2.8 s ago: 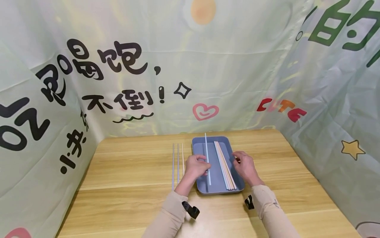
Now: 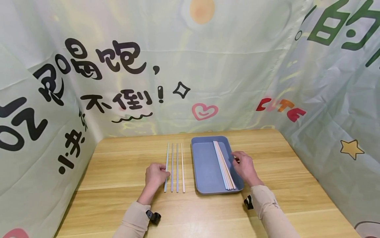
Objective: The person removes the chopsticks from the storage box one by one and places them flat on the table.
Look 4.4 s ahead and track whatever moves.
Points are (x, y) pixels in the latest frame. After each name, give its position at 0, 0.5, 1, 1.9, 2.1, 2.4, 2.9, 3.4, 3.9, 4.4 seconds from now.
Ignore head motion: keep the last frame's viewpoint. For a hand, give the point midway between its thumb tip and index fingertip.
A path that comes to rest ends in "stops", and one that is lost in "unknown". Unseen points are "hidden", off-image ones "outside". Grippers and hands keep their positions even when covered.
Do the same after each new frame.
left hand: (170, 172) (171, 166) (183, 159) (208, 158) (211, 159) (215, 159) (219, 163) (222, 166) stops

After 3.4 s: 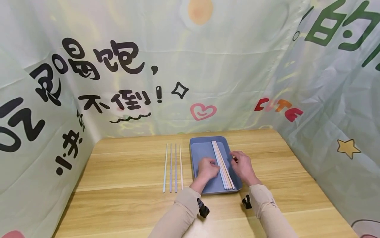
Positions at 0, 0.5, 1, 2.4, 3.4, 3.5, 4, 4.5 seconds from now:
light blue chopstick: (219, 165) (219, 165) (219, 166) (216, 166) (208, 157) (206, 157) (192, 155) (177, 157)
left hand: (220, 166) (221, 166) (220, 167) (222, 172) (212, 160) (210, 160) (196, 158) (181, 160)

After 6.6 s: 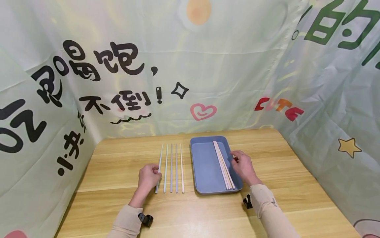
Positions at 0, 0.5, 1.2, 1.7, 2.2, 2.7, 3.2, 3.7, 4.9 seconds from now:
left hand: (161, 172) (162, 172) (177, 159) (198, 159) (211, 162) (221, 166) (225, 169) stops

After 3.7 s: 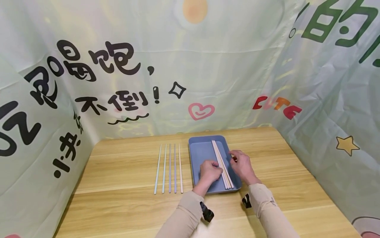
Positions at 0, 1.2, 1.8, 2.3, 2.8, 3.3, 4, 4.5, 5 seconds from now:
pink chopstick: (219, 165) (218, 166) (216, 164) (213, 161) (201, 159) (187, 157) (162, 163) (156, 166) (152, 168)
left hand: (224, 168) (223, 170) (221, 169) (217, 165) (204, 163) (189, 162) (165, 167) (158, 170) (154, 172)

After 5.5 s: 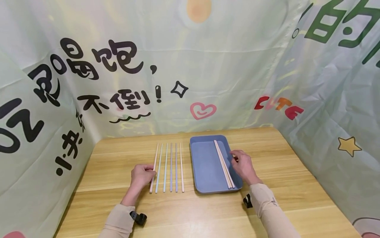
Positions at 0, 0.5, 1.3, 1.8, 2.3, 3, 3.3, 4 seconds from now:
left hand: (156, 173) (156, 173) (161, 163) (184, 157) (202, 158) (220, 164) (223, 166) (227, 167)

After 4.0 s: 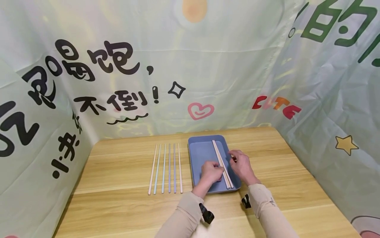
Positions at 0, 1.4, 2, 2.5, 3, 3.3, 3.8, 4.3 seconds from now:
pink chopstick: (220, 165) (220, 165) (217, 164) (214, 161) (203, 157) (197, 155) (184, 155) (166, 155)
left hand: (225, 167) (224, 169) (223, 168) (218, 165) (207, 161) (201, 160) (186, 160) (169, 161)

